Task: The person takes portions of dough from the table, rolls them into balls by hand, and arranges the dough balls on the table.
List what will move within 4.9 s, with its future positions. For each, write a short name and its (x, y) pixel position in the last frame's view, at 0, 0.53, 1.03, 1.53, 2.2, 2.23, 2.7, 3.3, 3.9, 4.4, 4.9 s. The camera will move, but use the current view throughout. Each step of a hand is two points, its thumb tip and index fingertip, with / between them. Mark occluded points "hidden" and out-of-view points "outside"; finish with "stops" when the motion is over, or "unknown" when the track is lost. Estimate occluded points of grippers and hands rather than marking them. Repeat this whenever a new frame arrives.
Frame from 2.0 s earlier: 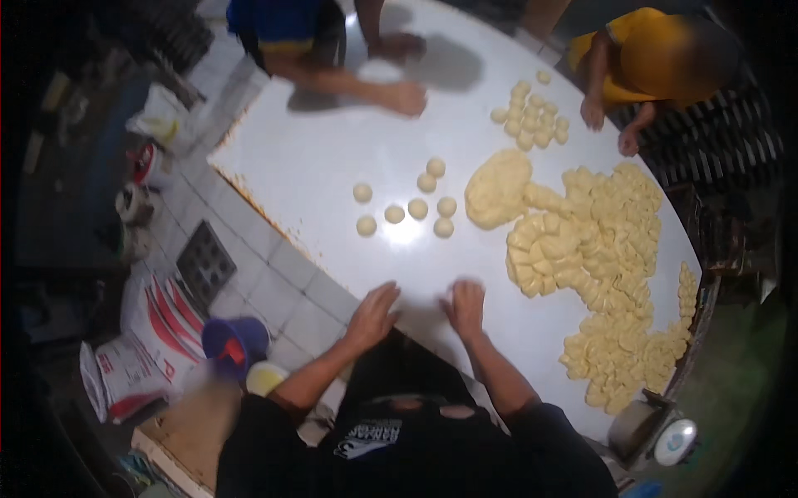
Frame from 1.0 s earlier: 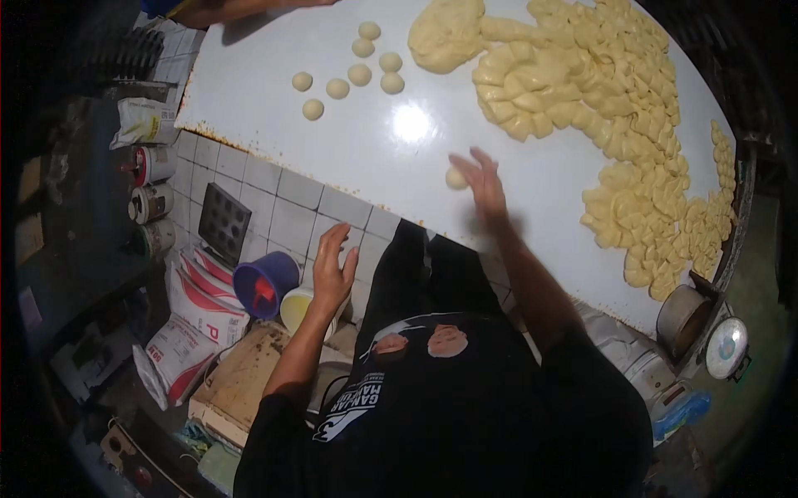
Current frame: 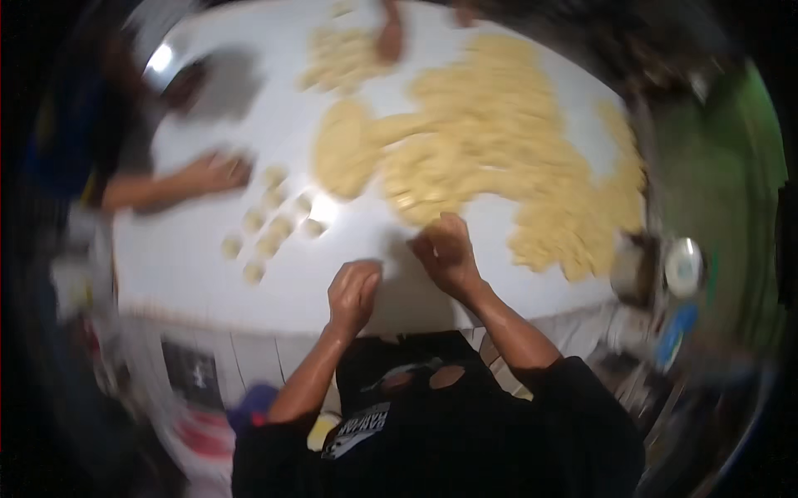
pale yellow dough ball: hidden hidden (631, 148) (550, 277) (488, 294) (487, 304) (515, 306) (515, 306) (473, 289) (484, 241) (500, 272)
pale yellow dough ball: hidden hidden (633, 139) (434, 289) (399, 293) (400, 305) (407, 300) (455, 321) (407, 291) (389, 253) (375, 286)
left hand: (382, 273)/(382, 263) (634, 152)/(634, 143) (618, 140)/(622, 138) (450, 279)/(443, 275) (416, 292)/(405, 286) (422, 305)/(413, 298) (430, 280)/(411, 250) (510, 269)/(496, 227) (422, 291)/(414, 289) (412, 258)/(403, 259) (398, 278)/(392, 272)
right hand: (414, 235)/(426, 236) (629, 169)/(629, 168) (622, 152)/(625, 147) (533, 281)/(535, 270) (464, 291)/(477, 282) (462, 301)/(473, 290) (480, 270)/(471, 236) (514, 312)/(505, 245) (462, 281)/(472, 274) (461, 256)/(474, 256) (491, 271)/(493, 261)

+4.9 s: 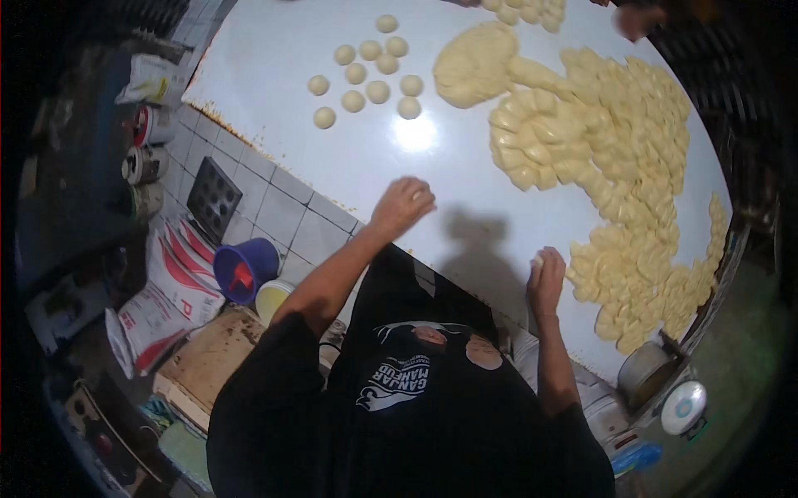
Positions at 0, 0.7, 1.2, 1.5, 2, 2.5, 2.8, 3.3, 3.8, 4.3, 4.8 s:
pale yellow dough ball: (539, 261) (319, 62) stops
pale yellow dough ball: (415, 197) (342, 200) (438, 149) (433, 152) (428, 205) (351, 137) stops
pale yellow dough ball: hidden hidden hidden hidden hidden hidden hidden hidden hidden (709, 196) (605, 238)
pale yellow dough ball: hidden hidden hidden hidden hidden hidden hidden hidden hidden (714, 211) (494, 216)
left hand: (441, 204)/(439, 196) (375, 212)/(370, 185) (353, 226)/(353, 211) (344, 250)/(343, 232) (351, 233)/(353, 218) (357, 193)/(362, 170) (515, 141)/(527, 110) (568, 127)/(563, 97) (726, 226)/(718, 221) (709, 208)/(714, 207) (495, 202)/(491, 211)
right hand: (531, 255)/(539, 246) (388, 170)/(393, 156) (418, 162)/(431, 158) (409, 166)/(417, 157) (431, 220)/(436, 191) (389, 188)/(398, 170) (510, 146)/(542, 125) (568, 192)/(582, 150) (706, 231)/(713, 225) (714, 194)/(715, 186) (615, 235)/(608, 226)

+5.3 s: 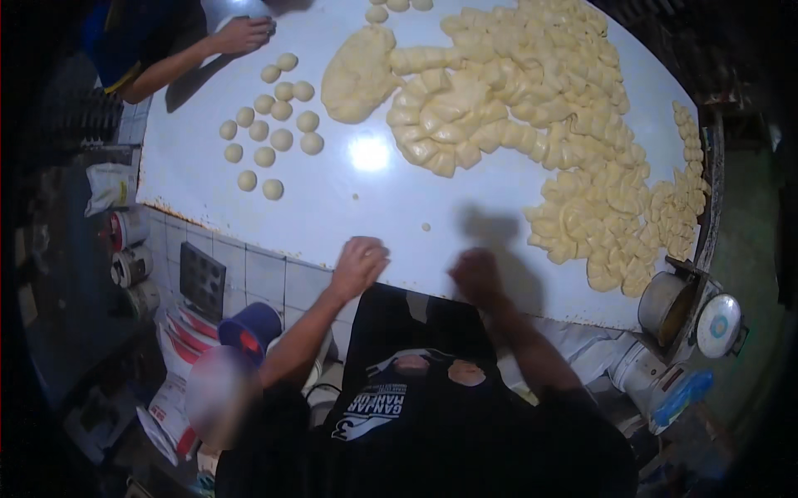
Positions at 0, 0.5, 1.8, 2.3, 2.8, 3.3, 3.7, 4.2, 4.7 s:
pale yellow dough ball: (470, 270) (479, 215) (366, 182) (286, 168) stops
pale yellow dough ball: (368, 256) (387, 223) (344, 239) (349, 225) (361, 216) (257, 190) (243, 200) stops
left hand: (385, 248)/(375, 242) (403, 230)/(396, 227) (361, 240)/(356, 232) (327, 276)/(310, 254) (299, 301)/(289, 289) (337, 291)/(333, 279) (433, 252)/(444, 239) (644, 183)/(651, 174) (679, 131)/(687, 133)
right hand: (448, 249)/(461, 241) (451, 228)/(466, 223) (369, 197)/(368, 161) (346, 241)/(350, 230) (341, 227)/(346, 218) (256, 211)/(255, 182) (463, 261)/(470, 254) (656, 207)/(657, 208) (680, 154)/(689, 149)

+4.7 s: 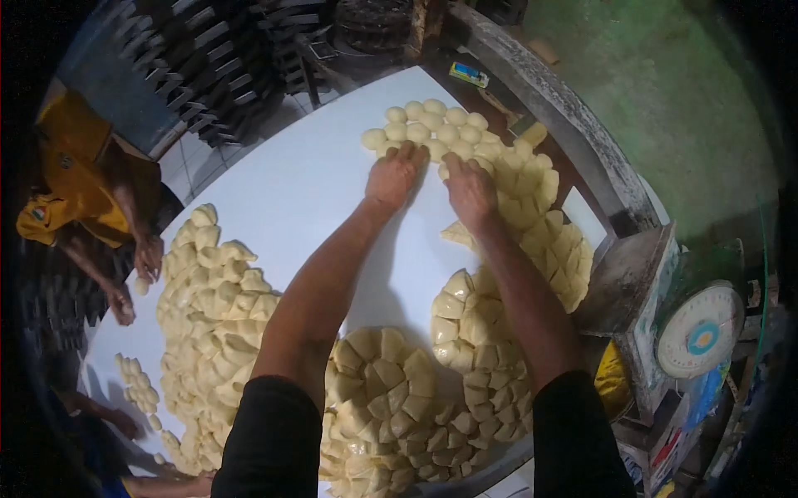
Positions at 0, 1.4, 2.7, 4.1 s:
pale yellow dough ball: (448, 171) outside outside outside
pale yellow dough ball: (407, 154) outside outside outside
left hand: (411, 168)/(423, 150) outside outside outside
right hand: (446, 185)/(448, 162) outside outside outside

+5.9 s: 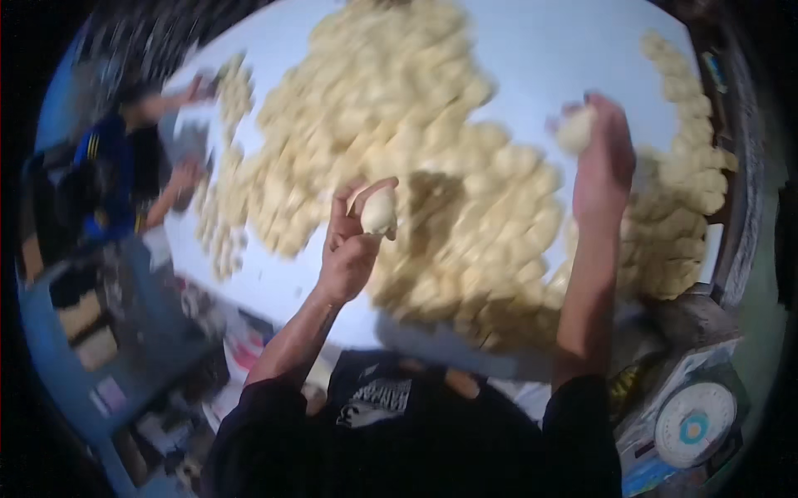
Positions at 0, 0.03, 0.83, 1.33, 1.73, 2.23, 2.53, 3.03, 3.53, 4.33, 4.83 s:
pale yellow dough ball: (575, 131) (545, 170) (381, 294) (358, 318) (381, 304) (268, 281) (296, 280) (317, 290) (265, 281) (207, 269) (207, 269)
pale yellow dough ball: (378, 212) (349, 236) (291, 303) (300, 321) (282, 308) (289, 299) (274, 278) (265, 306) (265, 288) (203, 272) (203, 272)
left hand: (386, 229)/(375, 172) (353, 261)/(340, 197) (300, 293)/(295, 292) (315, 319)/(311, 315) (299, 304)/(293, 302) (302, 299)/(294, 293) (284, 279)/(277, 276) (280, 307)/(274, 302) (276, 291)/(268, 285) (220, 259)/(200, 249) (592, 122)/(608, 90)
right hand: (574, 101)/(566, 93) (556, 144)/(546, 133) (367, 305)/(374, 303) (343, 317)/(346, 315) (361, 306)/(365, 303) (263, 286)/(261, 281) (288, 285)/(287, 280) (305, 299)/(309, 293) (265, 286)/(255, 270) (286, 298)/(282, 286) (629, 140)/(634, 133)

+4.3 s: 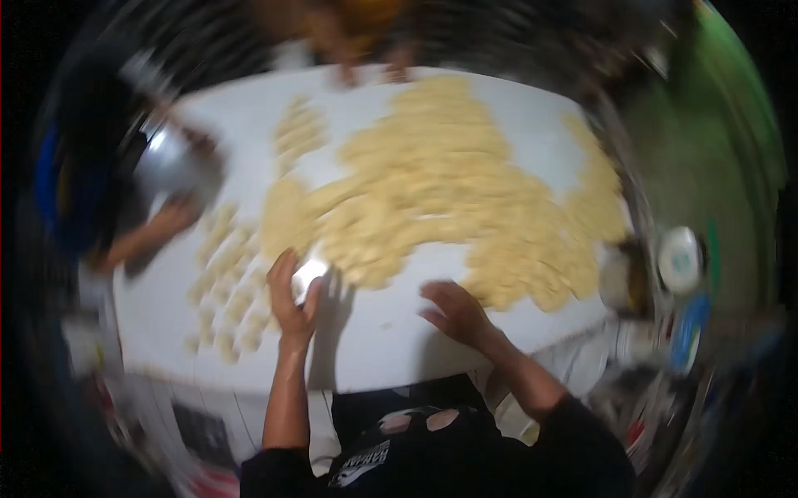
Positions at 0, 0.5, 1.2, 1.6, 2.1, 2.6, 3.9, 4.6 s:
pale yellow dough piece: hidden hidden (569, 221) (497, 305) (463, 332) stops
pale yellow dough ball: hidden hidden (573, 131) (438, 252) (351, 363) (338, 356) (330, 365) (312, 360)
pale yellow dough ball: hidden hidden (585, 126) (454, 270) (362, 355) (374, 362) (387, 363) (401, 357)
left hand: (315, 277)/(294, 254) (587, 165)/(591, 150) (573, 132)/(571, 130) (439, 252)/(429, 244) (349, 367)/(347, 351) (355, 351)/(346, 348) (342, 358)/(338, 355) (332, 360)/(324, 354)
right hand: (424, 312)/(428, 294) (596, 175)/(597, 171) (579, 227)/(567, 216) (502, 313)/(499, 303) (365, 360)/(355, 346) (360, 370)/(365, 366) (365, 370)/(374, 365) (405, 364)/(396, 347)

